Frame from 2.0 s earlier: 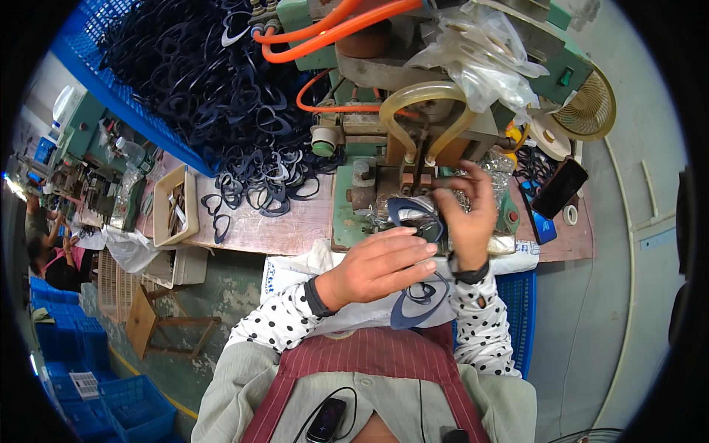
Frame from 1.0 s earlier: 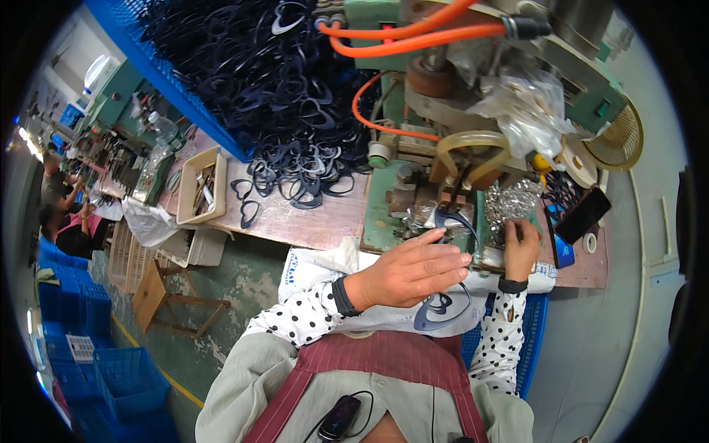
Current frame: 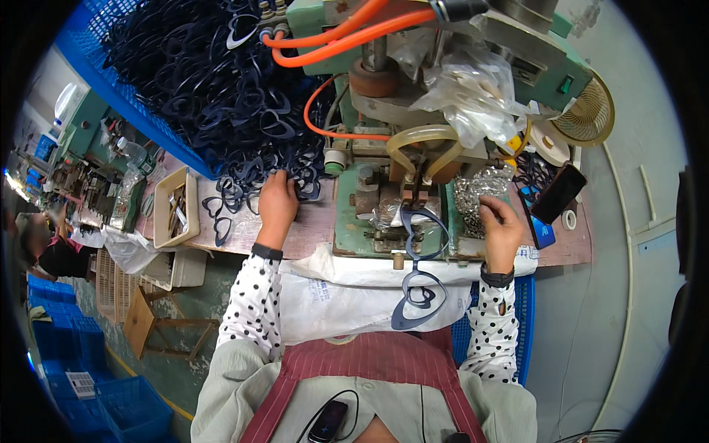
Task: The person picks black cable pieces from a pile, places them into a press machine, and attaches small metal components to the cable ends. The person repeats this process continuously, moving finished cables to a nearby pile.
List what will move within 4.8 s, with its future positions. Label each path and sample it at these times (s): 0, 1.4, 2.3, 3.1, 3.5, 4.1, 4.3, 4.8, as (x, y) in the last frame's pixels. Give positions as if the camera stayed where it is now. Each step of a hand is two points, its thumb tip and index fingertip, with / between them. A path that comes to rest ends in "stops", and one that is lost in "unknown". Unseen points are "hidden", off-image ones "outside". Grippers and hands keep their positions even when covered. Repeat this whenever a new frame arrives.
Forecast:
navy heart-shaped glasses frame: (286, 188) (382, 268) (421, 270) (418, 264) (418, 264) (418, 264) (418, 264) hidden
navy heart-shaped glasses frame: hidden hidden hidden hidden hidden (299, 216) (292, 202) (328, 148)
left hand: (291, 181)/(286, 176) (394, 264)/(409, 252) (421, 276)/(442, 266) (281, 195)/(282, 190) (323, 184)/(307, 178) (301, 225)/(298, 228) (303, 218)/(293, 221) (347, 165)/(352, 150)
right hand: (482, 209)/(482, 200) (414, 204)/(442, 172) (476, 215)/(482, 213) (494, 211)/(495, 209) (494, 212)/(494, 208) (481, 209)/(484, 202) (467, 205)/(468, 197) (417, 207)/(439, 181)

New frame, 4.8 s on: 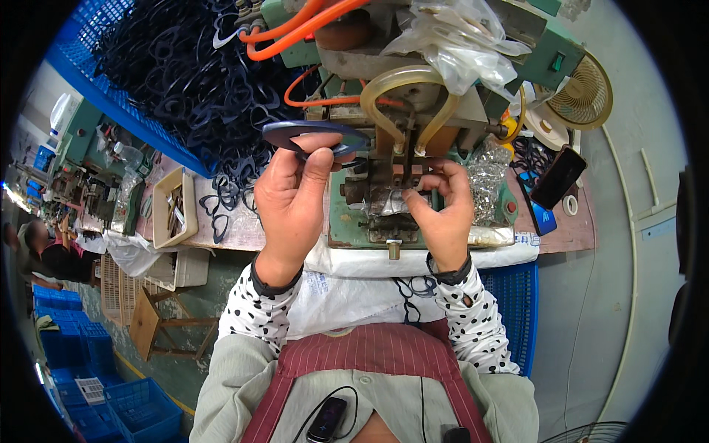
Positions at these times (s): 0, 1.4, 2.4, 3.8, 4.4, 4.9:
navy heart-shaped glasses frame: (316, 140) (413, 255) (416, 253) (416, 253) hidden hidden
navy heart-shaped glasses frame: hidden hidden (293, 172) (292, 145) stops
left hand: (326, 155)/(332, 140) (411, 262)/(428, 251) (303, 171)/(290, 167) (318, 153)/(323, 133) (304, 147)/(310, 126) (312, 152)/(317, 133)
right hand: (407, 195)/(428, 167) (478, 209)/(484, 206) (489, 200)/(490, 195) (415, 188)/(426, 168) (476, 198)/(479, 195) (472, 190)/(472, 184)

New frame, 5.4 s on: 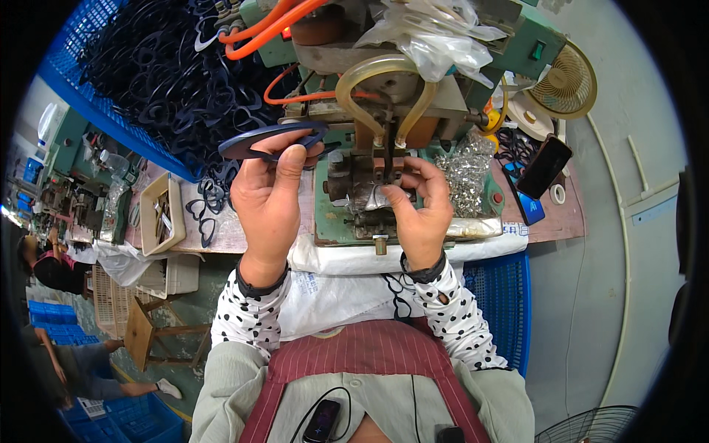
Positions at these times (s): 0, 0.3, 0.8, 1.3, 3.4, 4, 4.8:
navy heart-shaped glasses frame: (274, 142) (278, 143) (401, 250) (401, 251) (398, 291) hidden hidden
navy heart-shaped glasses frame: hidden hidden hidden hidden (331, 221) (403, 251) (403, 251)
left hand: (299, 149)/(302, 132) (299, 151)/(303, 132) (404, 260)/(419, 246) (406, 263)/(419, 245) (323, 201)/(324, 182) (403, 258)/(420, 245) (381, 252)/(395, 241)
right hand: (385, 189)/(405, 163) (386, 182)/(411, 161) (451, 171)/(468, 152) (470, 199)/(478, 195) (387, 184)/(409, 159) (455, 169)/(472, 148) (472, 189)/(475, 189)

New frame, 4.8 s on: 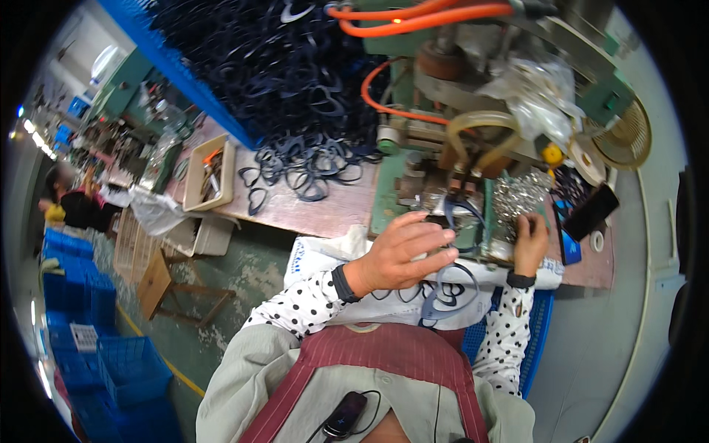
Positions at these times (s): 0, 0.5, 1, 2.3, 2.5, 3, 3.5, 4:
navy heart-shaped glasses frame: hidden hidden (300, 171) (455, 260) stops
navy heart-shaped glasses frame: hidden hidden hidden hidden hidden hidden (330, 191) (362, 167)
left hand: (433, 258)/(452, 250) (317, 163)/(301, 163) (307, 166)/(304, 165) (457, 276)/(477, 259) (456, 274)/(478, 262) (328, 158)/(317, 151) (335, 177)/(329, 173) (358, 171)/(363, 165)
right hand: (522, 217)/(525, 217) (531, 220)/(528, 216) (490, 209)/(489, 196) (508, 220)/(516, 214) (516, 215)/(519, 214) (526, 215)/(528, 209) (508, 207)/(509, 200) (469, 210)/(475, 188)

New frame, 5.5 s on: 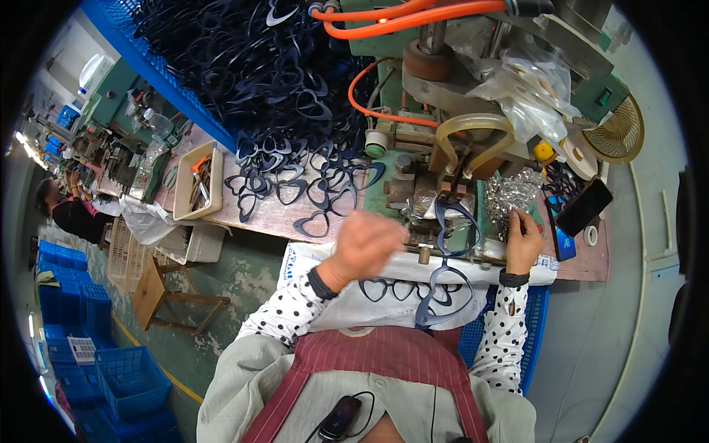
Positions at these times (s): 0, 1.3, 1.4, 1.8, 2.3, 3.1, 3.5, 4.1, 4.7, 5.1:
navy heart-shaped glasses frame: hidden (425, 220) (429, 223) (438, 273) (445, 262) (445, 267) (445, 267) (445, 267) hidden hidden
navy heart-shaped glasses frame: hidden hidden hidden hidden hidden hidden (344, 184) (431, 224) (448, 264) (451, 264)
left hand: (395, 241)/(402, 238) (440, 261)/(458, 252) (441, 265)/(460, 256) (442, 279)/(460, 278) (445, 269)/(468, 262) (349, 174)/(342, 168) (345, 186)/(345, 178) (445, 269)/(464, 259) (446, 273)/(470, 271) (446, 273)/(471, 269)
right hand: (513, 213)/(516, 212) (458, 211)/(473, 186) (457, 208)/(475, 183) (453, 200)/(478, 171) (508, 224)/(515, 217) (511, 215)/(514, 213) (509, 214)/(511, 206) (458, 208)/(477, 184) (514, 199)/(529, 181) (503, 219)/(508, 218)

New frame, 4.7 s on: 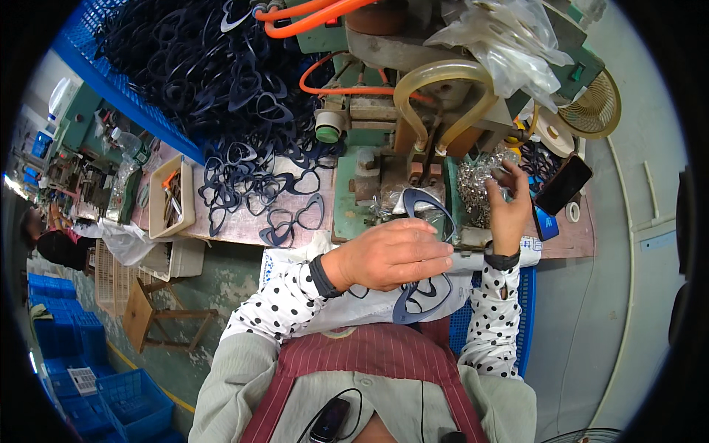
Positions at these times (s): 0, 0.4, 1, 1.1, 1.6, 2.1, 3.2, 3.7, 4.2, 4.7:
navy heart-shaped glasses frame: hidden hidden hidden (265, 191) (308, 166) (341, 214) (424, 255) stops
left hand: (422, 266)/(447, 262) (423, 267)/(447, 260) (276, 201)/(258, 209) (277, 195)/(263, 207) (311, 169)/(314, 168) (350, 209)/(355, 197) (426, 269)/(445, 261) (422, 262)/(442, 254) (300, 210)/(288, 221) (287, 191)/(291, 203)
right hand: (487, 182)/(502, 163) (479, 204)/(484, 201) (487, 197)/(490, 196) (489, 195)/(491, 194) (476, 185)/(477, 179) (429, 197)/(434, 178) (461, 181)/(480, 155) (482, 206)/(489, 202) (496, 198)/(497, 196) (493, 197)/(496, 190)

